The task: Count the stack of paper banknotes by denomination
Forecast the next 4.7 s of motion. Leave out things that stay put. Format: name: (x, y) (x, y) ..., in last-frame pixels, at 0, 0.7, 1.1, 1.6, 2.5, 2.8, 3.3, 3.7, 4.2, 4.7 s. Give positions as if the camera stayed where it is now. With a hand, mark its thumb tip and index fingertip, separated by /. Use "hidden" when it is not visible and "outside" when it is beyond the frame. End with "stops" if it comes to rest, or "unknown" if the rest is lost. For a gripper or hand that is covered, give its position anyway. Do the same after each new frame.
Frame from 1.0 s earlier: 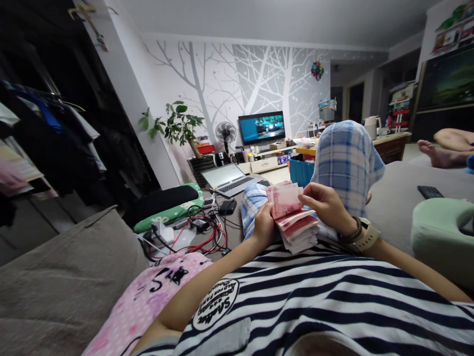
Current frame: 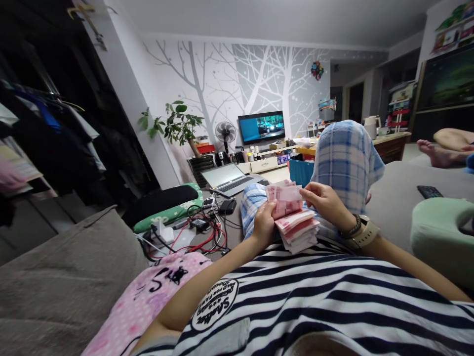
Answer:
left hand: (277, 200)/(281, 202) (275, 207)/(281, 211) (275, 208)/(282, 212) (282, 206)/(284, 208) (281, 201)/(285, 200) (270, 202)/(281, 208) (271, 205)/(281, 211) (276, 206)/(281, 210) (282, 202)/(285, 198) (272, 200)/(280, 206)

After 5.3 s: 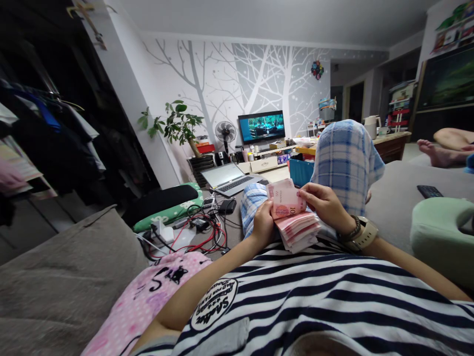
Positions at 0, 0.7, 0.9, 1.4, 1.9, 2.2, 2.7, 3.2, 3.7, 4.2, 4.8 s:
stack of paper banknotes: (293, 215) (292, 215) (292, 215) (294, 217) (294, 217) (293, 216) (293, 215) (295, 217) (296, 218) (296, 219) (290, 228)
left hand: (273, 202)/(281, 208) (275, 199)/(282, 201) (279, 200)/(284, 198) (284, 202)/(287, 200) unknown
right hand: (298, 192)/(301, 202) (301, 192)/(301, 203) (301, 191)/(305, 200) (300, 192)/(306, 201) (301, 190)/(306, 201) (301, 190)/(303, 199) (301, 191)/(302, 201) (298, 191)/(303, 196) (299, 192)/(303, 197) (299, 191)/(304, 198) (303, 211)/(292, 215)

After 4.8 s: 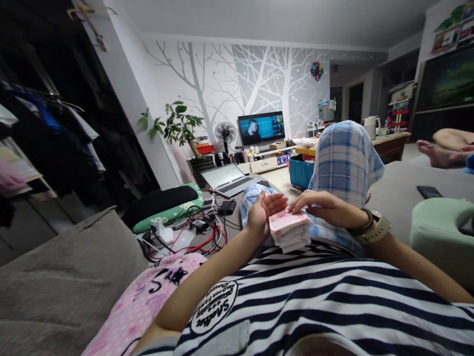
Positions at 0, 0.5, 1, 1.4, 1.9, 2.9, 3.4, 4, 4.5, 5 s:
stack of paper banknotes: (290, 229) (292, 230) (298, 223) (300, 206) (302, 210) (303, 203) (298, 205) (306, 200) stops
right hand: (303, 212)/(292, 216) (286, 231)/(283, 222) (291, 224)/(286, 217) (294, 208)/(289, 205) (295, 213)/(288, 212) (298, 206)/(290, 193) (298, 206)/(284, 203) (306, 187)/(296, 185) stops

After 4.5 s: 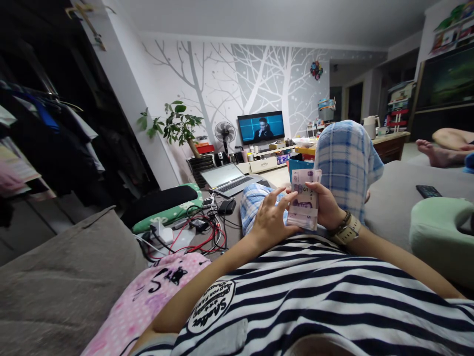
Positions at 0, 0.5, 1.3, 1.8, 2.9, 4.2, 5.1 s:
right hand: (304, 187)/(294, 188) (304, 186)/(294, 186) (302, 189)/(292, 193) (301, 190)/(290, 192) (303, 191)/(293, 191) (297, 197)/(297, 187) (301, 194)/(299, 187)

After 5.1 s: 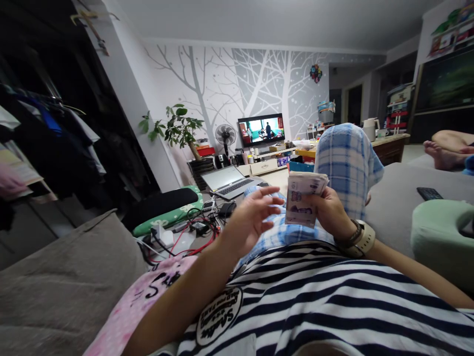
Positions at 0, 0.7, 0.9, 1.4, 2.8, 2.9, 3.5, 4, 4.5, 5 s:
stack of paper banknotes: (303, 199) (300, 209) (300, 205) (298, 208) (289, 199) (290, 197) (292, 203) (287, 205) stops
right hand: (302, 199)/(300, 191) (299, 205)/(295, 200) (300, 201)/(294, 194) (299, 205)/(282, 196) (287, 211)/(288, 177) (291, 204)/(299, 168) (300, 193)/(293, 195) (295, 198)/(303, 202) (297, 198)/(304, 205) (299, 202)/(297, 208)

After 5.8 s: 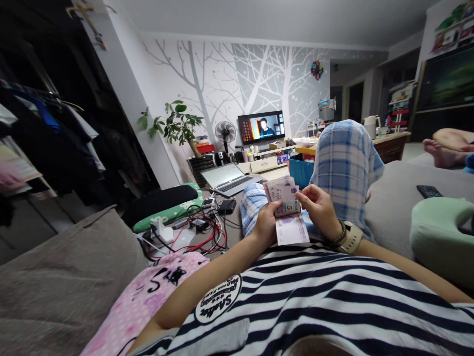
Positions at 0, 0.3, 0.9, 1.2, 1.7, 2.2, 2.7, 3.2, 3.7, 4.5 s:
left hand: (282, 200)/(287, 197) (282, 200)/(287, 196) (279, 201)/(289, 198) (281, 200)/(289, 202) (282, 200)/(286, 207) (281, 198)/(286, 198) (285, 203)/(288, 197) (281, 199)/(288, 197) (280, 199)/(285, 202) (280, 197)/(285, 199)
right hand: (296, 194)/(303, 202) (296, 195)/(303, 204) (298, 199)/(302, 208) (297, 199)/(297, 204) (299, 199)/(297, 206) (301, 198)/(298, 208) (296, 195)/(302, 203) (299, 196)/(301, 204) (299, 198)/(299, 206) (300, 201)/(300, 218)

